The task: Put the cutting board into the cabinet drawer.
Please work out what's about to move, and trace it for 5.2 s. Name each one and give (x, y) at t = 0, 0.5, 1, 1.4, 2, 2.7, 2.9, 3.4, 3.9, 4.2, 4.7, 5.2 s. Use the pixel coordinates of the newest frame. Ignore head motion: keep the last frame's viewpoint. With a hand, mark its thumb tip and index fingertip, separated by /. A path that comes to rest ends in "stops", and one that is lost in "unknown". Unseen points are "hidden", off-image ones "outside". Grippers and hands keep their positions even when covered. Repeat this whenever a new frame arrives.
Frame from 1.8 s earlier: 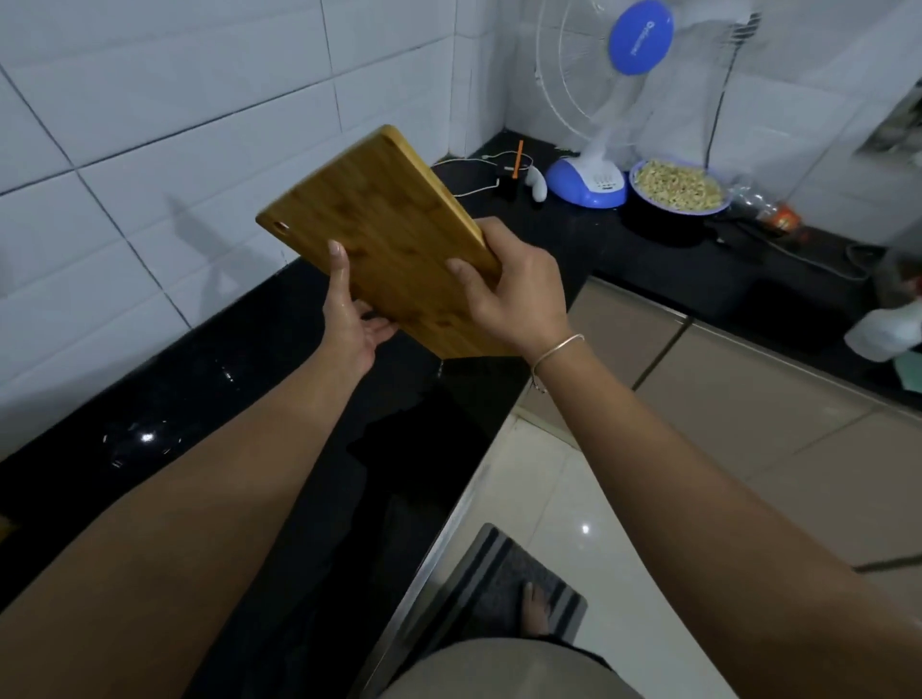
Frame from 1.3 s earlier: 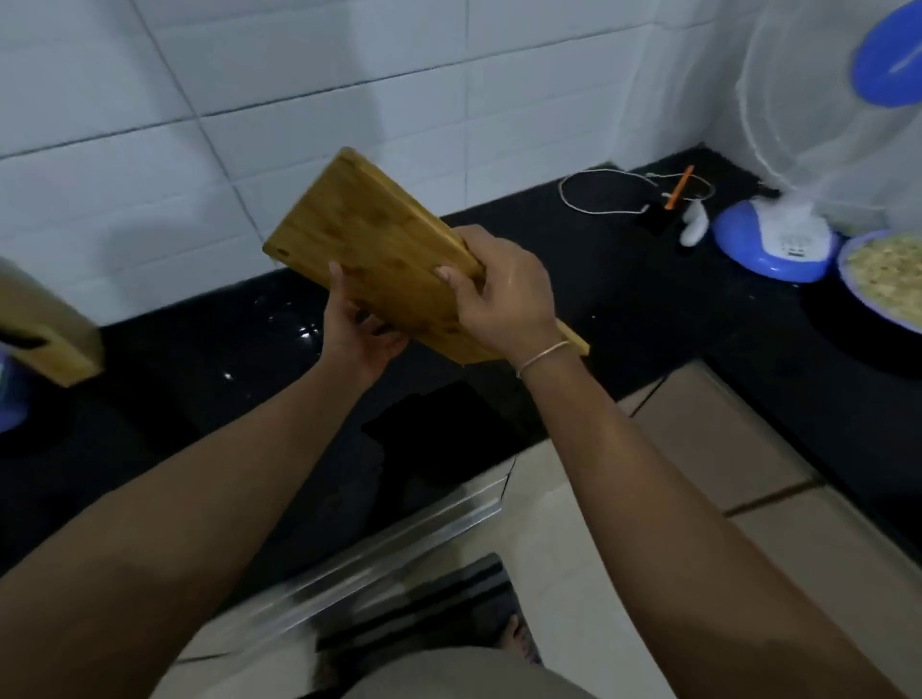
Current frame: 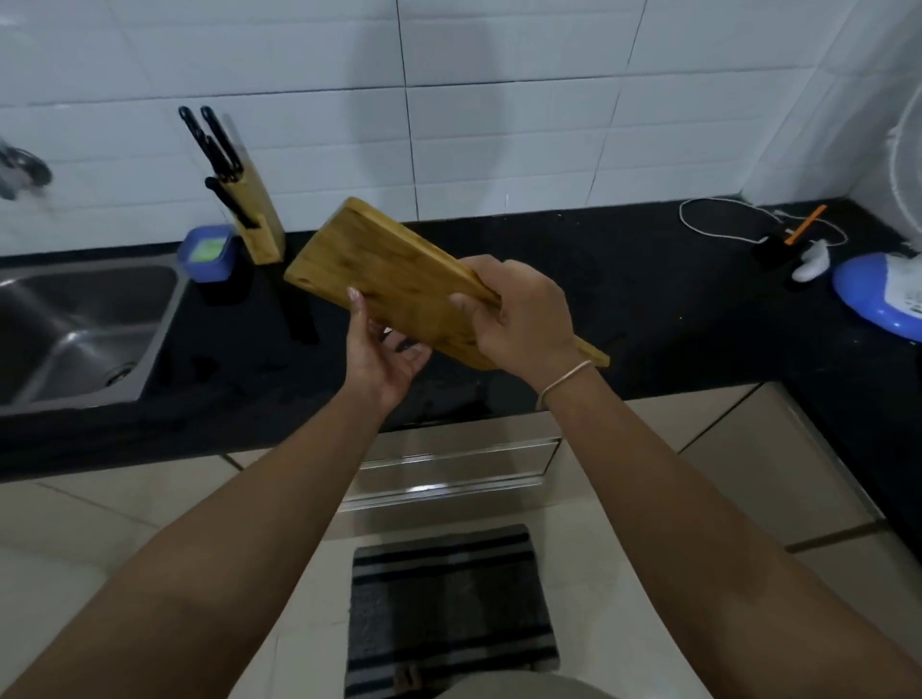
wooden cutting board: (425, 295) (463, 307) (384, 371) (348, 476) (445, 518) (445, 523) (455, 524) (448, 526) (461, 532) (454, 558) (463, 550) (466, 565)
wire basket drawer: (436, 504) (436, 504) (436, 504) (436, 504) (436, 504) (421, 500) (421, 500) (424, 539) (426, 548) stops
left hand: (365, 287)/(403, 301) (388, 303)/(421, 317) (284, 403)/(322, 394) (290, 514)/(338, 508) (369, 513)/(370, 512) (377, 500)/(381, 502) (373, 503)/(380, 502) (361, 554)/(365, 559) (422, 560)/(425, 518) (419, 566)/(420, 559) (432, 552)/(432, 546) (435, 570)/(433, 568)
right hand: (456, 289)/(457, 269) (520, 300)/(515, 274) (417, 360)/(405, 329) (347, 466)/(336, 448) (440, 514)/(435, 505) (441, 518)/(439, 509) (450, 517)/(446, 507) (439, 511)/(436, 501) (446, 533)/(434, 527) (447, 561)/(435, 552) (472, 569)/(463, 530) (480, 576)/(467, 549)

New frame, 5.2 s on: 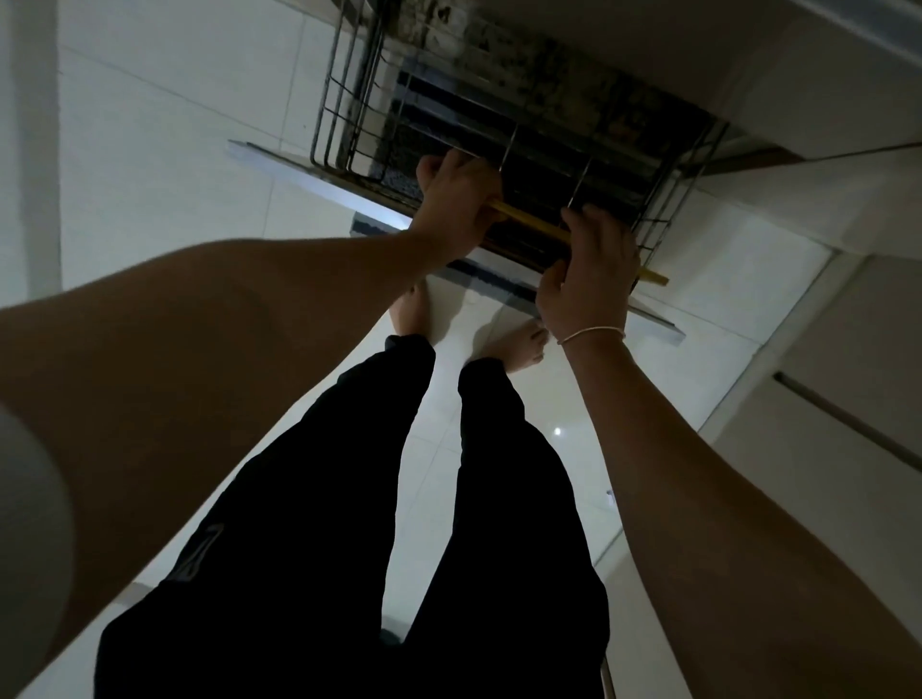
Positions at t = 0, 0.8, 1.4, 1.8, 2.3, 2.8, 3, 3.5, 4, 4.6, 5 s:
wooden cutting board: (547, 235) (534, 210) (534, 210) hidden hidden hidden hidden hidden hidden hidden hidden
wire basket drawer: (501, 159) (495, 171) (511, 105) (514, 10) (514, 10) hidden hidden hidden hidden hidden hidden
drawer with perforated cutlery tray: outside outside outside outside outside outside (515, 100) stops
left hand: (493, 209)/(493, 203) (418, 229)/(364, 198) (458, 117)/(391, 47) unknown
right hand: (560, 273)/(568, 216) (520, 271)/(513, 266) (577, 193)/(576, 177) (553, 139)/(575, 86) unknown

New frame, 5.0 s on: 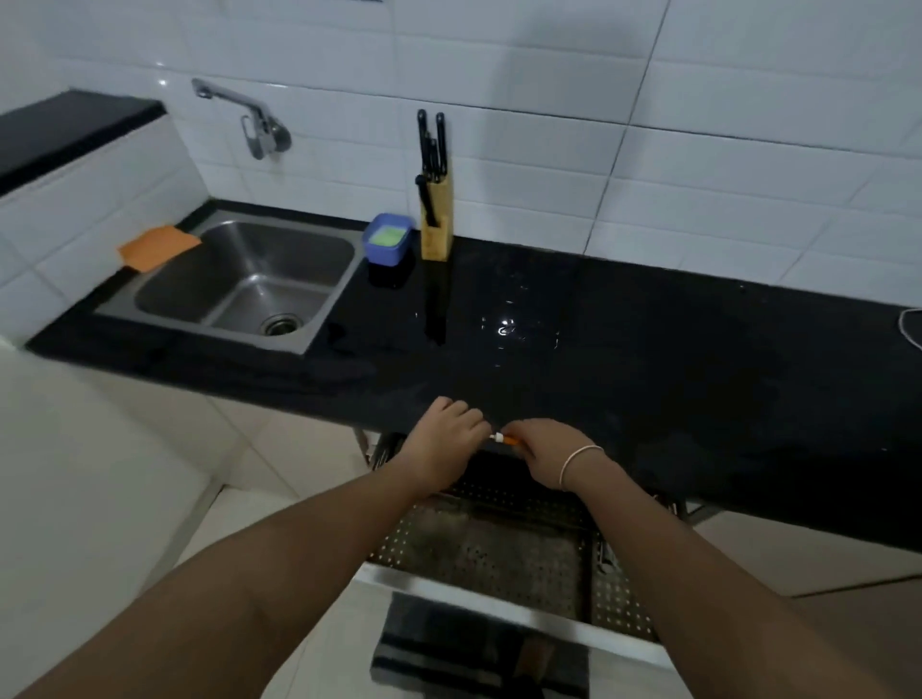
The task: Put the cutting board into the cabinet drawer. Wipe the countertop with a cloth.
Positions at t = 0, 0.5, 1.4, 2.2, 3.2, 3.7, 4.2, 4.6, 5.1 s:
drawer with perforated cutlery tray: (511, 555) (501, 539) (513, 515) (449, 449) hidden hidden hidden hidden hidden
orange-handled peeler: (500, 438) (471, 557) (468, 509) hidden hidden hidden hidden hidden hidden
orange cloth: (158, 246) (158, 246) (158, 246) (158, 246) (158, 246) (170, 219) (235, 222) (252, 235) (247, 204)
left hand: (463, 451)/(476, 440) (437, 584)/(414, 554) (456, 542)/(419, 521) (337, 360)/(338, 344) (201, 266)/(198, 249) (169, 222)/(175, 216) (213, 191)/(221, 186) (224, 211)/(241, 196) (228, 187)/(237, 188)
right hand: (519, 447)/(505, 437) (494, 560)/(486, 558) (462, 558)/(491, 541) (380, 357)/(376, 342) (228, 264)/(229, 256) (227, 232)/(227, 228) (216, 206)/(219, 209) (244, 226)/(233, 225) (228, 181)/(225, 190)

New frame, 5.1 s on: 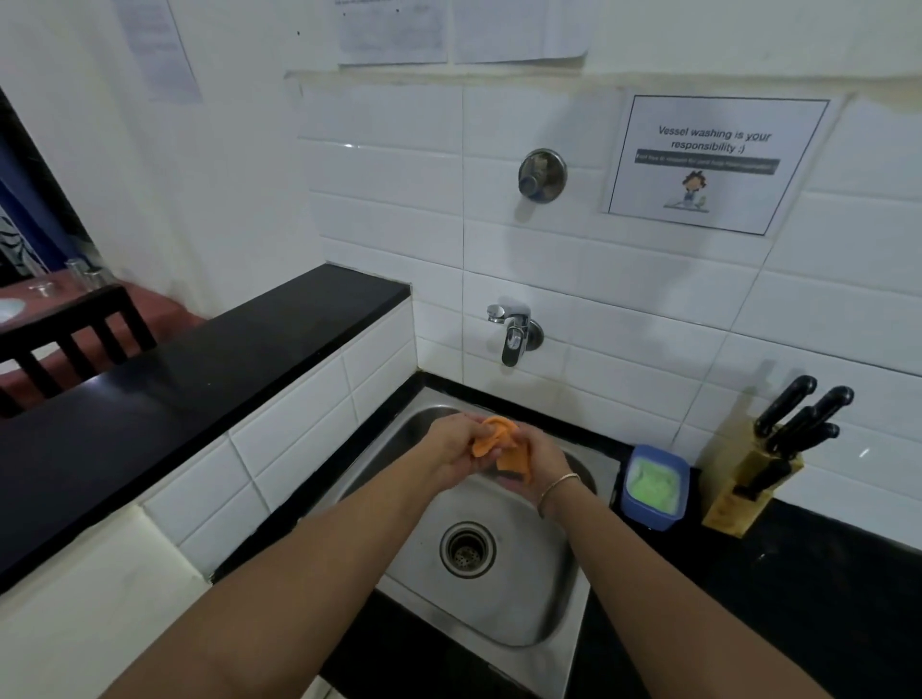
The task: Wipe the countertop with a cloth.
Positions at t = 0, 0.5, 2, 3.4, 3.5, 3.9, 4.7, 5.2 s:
orange cloth: (501, 445) (514, 439) hidden (572, 500) (589, 510) (796, 686) outside outside
left hand: (492, 432)/(497, 428) (509, 442)/(511, 439) (473, 422)/(484, 408) (554, 452)/(562, 479) (575, 465)/(581, 487) (753, 607)/(769, 630) outside outside
right hand: (500, 433)/(488, 437) (529, 405)/(489, 418) (495, 393)/(483, 431) (564, 523)/(567, 506) (579, 523)/(584, 521) (801, 683)/(797, 669) outside outside

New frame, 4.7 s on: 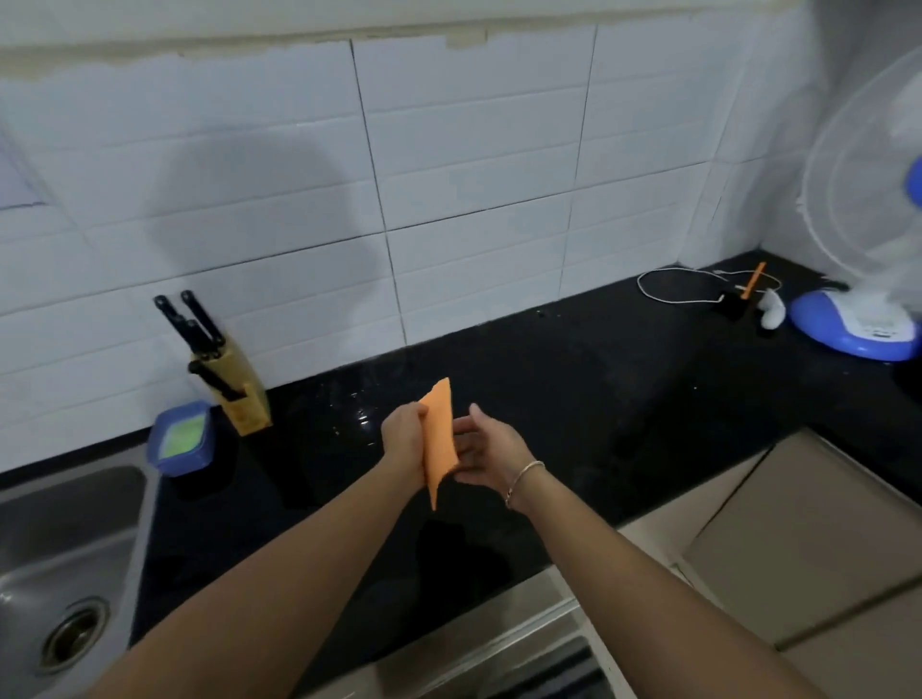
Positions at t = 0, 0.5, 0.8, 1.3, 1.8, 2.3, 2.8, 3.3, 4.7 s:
orange cloth: (439, 437) (506, 377) (576, 349) (632, 385) (635, 398) (587, 464) (444, 528) (383, 533) (530, 437)
left hand: (430, 410)/(432, 411) (483, 353)/(488, 355) (513, 392)/(484, 389) (526, 432)/(488, 413) (527, 434)/(489, 412) (437, 469)/(413, 454) (302, 516)/(282, 513) (309, 499)/(283, 502) (419, 432)/(386, 435)
right hand: (468, 407)/(445, 431) (508, 357)/(498, 370) (579, 341)/(571, 352) (612, 386)/(605, 365) (616, 402)/(609, 381) (555, 465)/(565, 438) (394, 540)/(431, 505) (355, 566)/(351, 525) (514, 454)/(506, 427)

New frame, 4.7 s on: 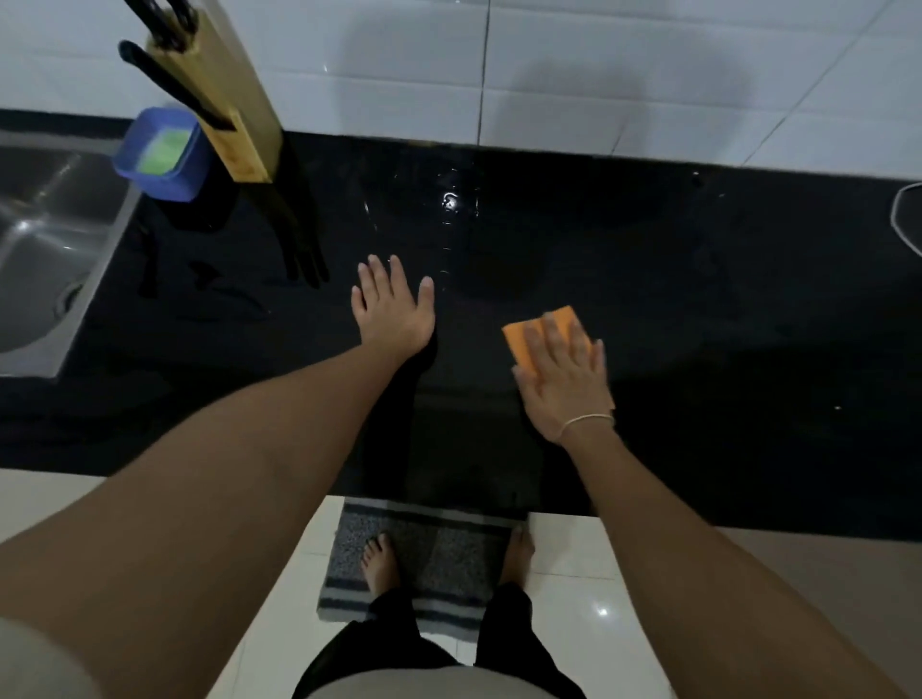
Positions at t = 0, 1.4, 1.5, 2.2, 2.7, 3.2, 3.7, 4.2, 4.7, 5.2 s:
orange cloth: (555, 356) (406, 206) (399, 209) (581, 212) (438, 285) (384, 274) (347, 354) (272, 339) (382, 257) (260, 264)
left hand: (423, 280)/(388, 261) (404, 297)/(384, 277) (407, 301)/(395, 285) (407, 292)/(383, 265) (326, 277)/(310, 256) (227, 361)/(183, 340) (203, 352)/(170, 342) (194, 339)/(157, 318) (161, 328)/(131, 303) (162, 322)/(127, 294)
right hand: (521, 367)/(535, 326) (371, 216)/(381, 186) (376, 235)/(372, 204) (548, 225)/(567, 199) (392, 288)/(425, 259) (351, 292)/(365, 255) (288, 369)/(331, 331) (245, 373)/(250, 328) (342, 264)/(376, 238) (227, 293)/(242, 251)

